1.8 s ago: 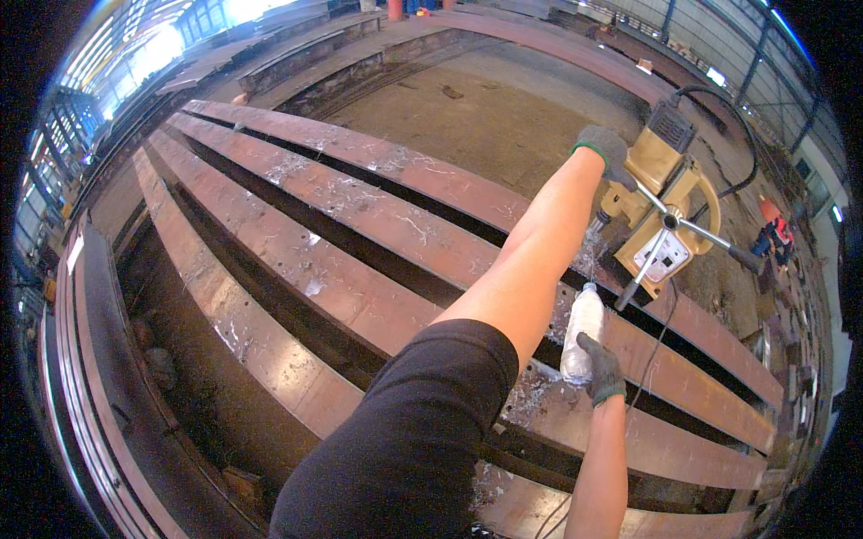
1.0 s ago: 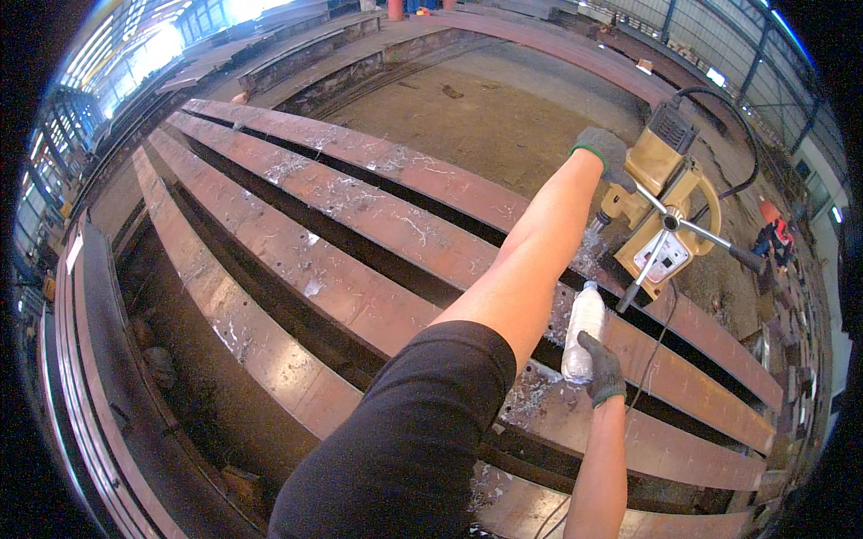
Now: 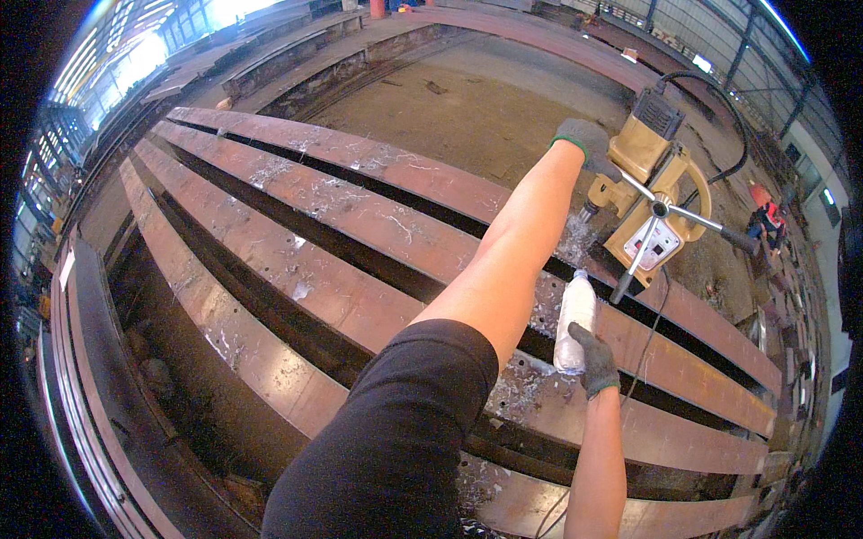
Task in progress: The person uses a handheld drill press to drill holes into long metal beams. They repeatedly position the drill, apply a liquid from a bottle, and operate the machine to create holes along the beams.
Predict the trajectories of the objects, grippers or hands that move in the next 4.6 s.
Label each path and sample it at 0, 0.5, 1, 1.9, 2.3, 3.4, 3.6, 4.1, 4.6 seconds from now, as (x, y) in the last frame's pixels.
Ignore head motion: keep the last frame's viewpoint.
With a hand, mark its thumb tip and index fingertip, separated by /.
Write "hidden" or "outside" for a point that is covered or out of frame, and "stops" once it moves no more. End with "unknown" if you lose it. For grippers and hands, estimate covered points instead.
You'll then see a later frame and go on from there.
plastic bottle of white liquid: (574, 323) (570, 320) (571, 325) (575, 326) (574, 325) (581, 329) (606, 339) (593, 372) (592, 367)
left hand: (614, 182)/(594, 150) (605, 175)/(592, 145) (609, 179)/(586, 152) (607, 180)/(589, 154) (606, 178)/(582, 156) (607, 180)/(582, 158) (601, 176)/(572, 154) (588, 165)/(569, 143) (586, 167)/(562, 146)
right hand: (573, 327)/(571, 327) (567, 322)/(562, 329) (566, 328)/(566, 333) (573, 328)/(571, 329) (569, 330)/(567, 334) (573, 338)/(573, 338) (572, 357)/(599, 345) (554, 379)/(580, 366) (559, 376)/(587, 369)

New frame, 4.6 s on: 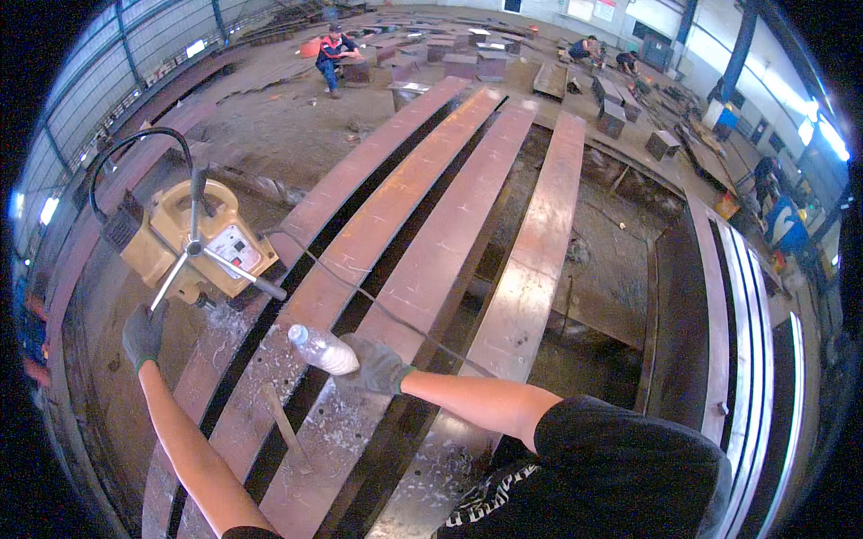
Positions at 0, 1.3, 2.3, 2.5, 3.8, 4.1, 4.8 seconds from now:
yellow magnetic drill press: (191, 243) (194, 246) (181, 254) (203, 233) (183, 245) (183, 244) (213, 245)
left hand: (162, 304)/(147, 317) (168, 306)/(154, 324) (147, 232)/(126, 215) (221, 171)/(206, 156) (274, 198)/(264, 194) (290, 242)/(280, 242) (293, 438)/(283, 446)
right hand: (335, 379)/(338, 344) (336, 380)/(339, 346) (343, 386)/(336, 357) (352, 384)/(339, 353) (265, 184)/(258, 193) (240, 239)/(246, 241) (254, 279)/(262, 270)

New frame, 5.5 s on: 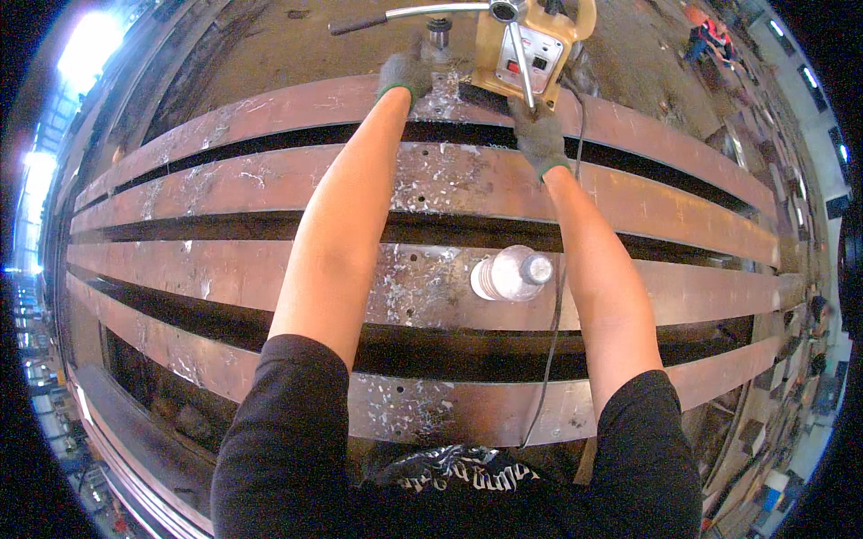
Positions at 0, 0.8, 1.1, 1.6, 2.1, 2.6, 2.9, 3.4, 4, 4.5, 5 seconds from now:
yellow magnetic drill press: (519, 38) (511, 21) (514, 25) (516, 20) (493, 15) (501, 10) (513, 3) (546, 22) (566, 21) (605, 46) (632, 66)
flat narrow scraper strip: (415, 49) (398, 47) (391, 47) (396, 93) (334, 192) (333, 199) stops
left hand: (414, 72)/(413, 54) (399, 76)/(411, 44) (414, 82)/(414, 50) (383, 117)/(394, 79) (328, 204)/(319, 201) (323, 107)/(299, 88) outside outside outside outside outside
right hand: (500, 95)/(513, 101) (493, 92)/(505, 99) (501, 97)/(512, 104) (499, 96)/(510, 99) (555, 78)/(570, 73) (512, 87)/(522, 105) (521, 79)/(535, 99) (622, 64)/(623, 65) (578, 96)/(580, 114) (663, 100)/(665, 92) (644, 141)/(646, 145)

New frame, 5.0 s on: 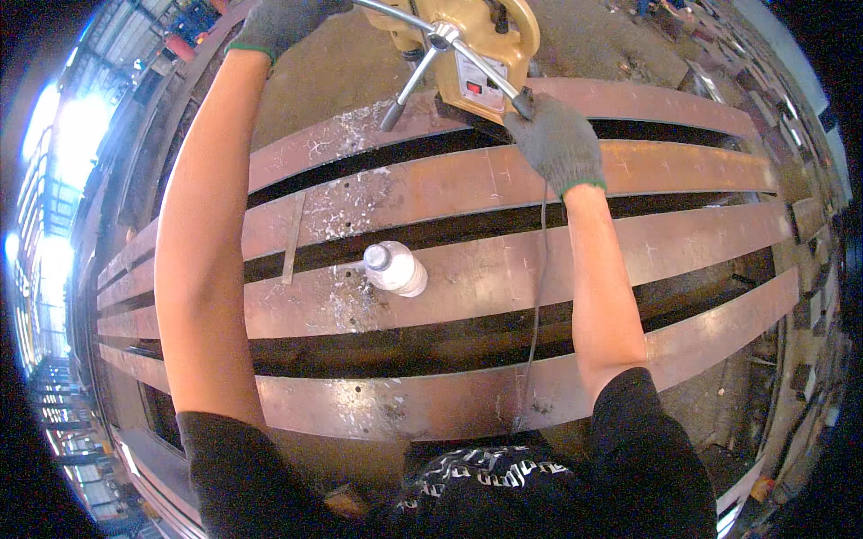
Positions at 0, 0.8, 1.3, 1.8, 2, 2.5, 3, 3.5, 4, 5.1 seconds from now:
yellow magnetic drill press: (461, 46) (496, 37) (512, 42) (542, 52) (549, 51) (547, 50) (552, 57) (537, 66) (533, 67) (537, 78)
left hand: (338, 3)/outside (427, 2)/outside outside outside outside outside (431, 1)/outside (423, 25)/(407, 16) (412, 38)/(403, 34) unknown
right hand: (508, 108)/(526, 112) (602, 70)/(611, 65) (593, 91)/(611, 92) (647, 57)/(656, 57) (645, 68)/(659, 65) (650, 39)/(657, 36) (662, 28)/(659, 29) (588, 68)/(604, 63) (540, 104)/(552, 108) (596, 85)/(610, 87)

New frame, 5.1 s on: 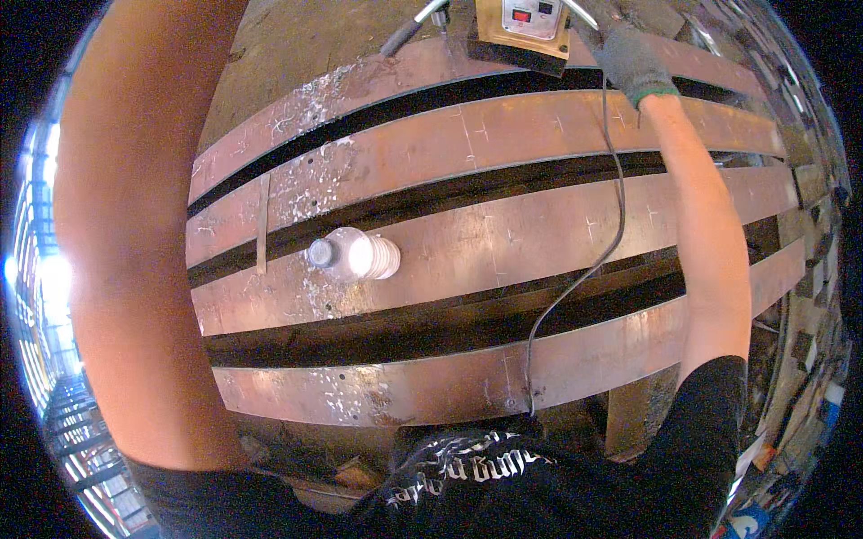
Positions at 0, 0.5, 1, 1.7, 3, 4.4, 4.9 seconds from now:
yellow magnetic drill press: (512, 23) (512, 23) (511, 23) (509, 10) (502, 5) stops
right hand: (583, 29)/(601, 31) (584, 22)/(600, 29) (579, 11)/(592, 10) (536, 21)/(565, 20) outside (501, 49)/(514, 56) (605, 15)/(615, 1)

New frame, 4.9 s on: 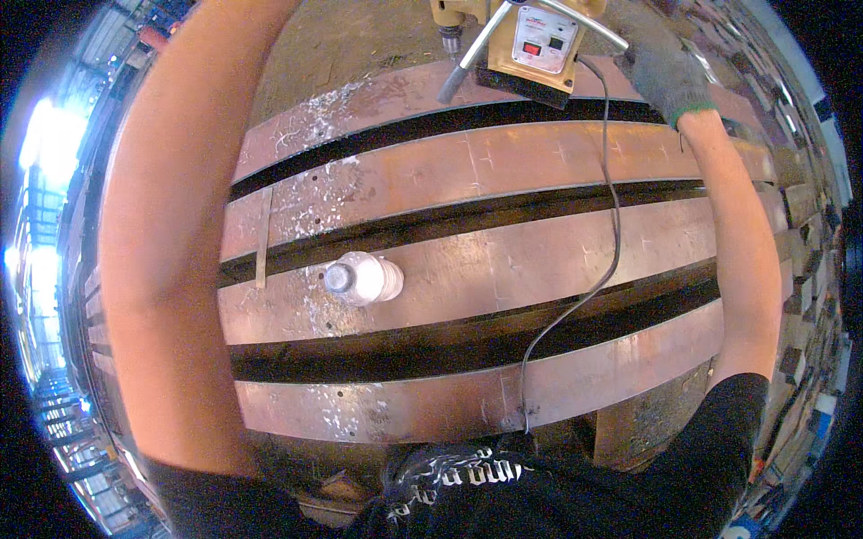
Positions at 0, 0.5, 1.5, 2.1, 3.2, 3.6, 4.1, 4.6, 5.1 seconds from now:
yellow magnetic drill press: (519, 35) (513, 36) (513, 29) (513, 29) (515, 19) (511, 7) (515, 4) (502, 5) (499, 4)
plastic bottle of white liquid: (364, 278) (364, 278) (437, 214) (457, 204) (463, 199) (473, 184) (481, 193) (475, 196) (466, 191)
right hand: (611, 50)/(621, 36) (502, 198)/(521, 159) (422, 221)/(430, 211) (444, 211)/(454, 198) (450, 208)/(462, 195) (453, 223)/(490, 180) (460, 232)/(497, 200) (470, 200)/(484, 205) (461, 190)/(475, 194)

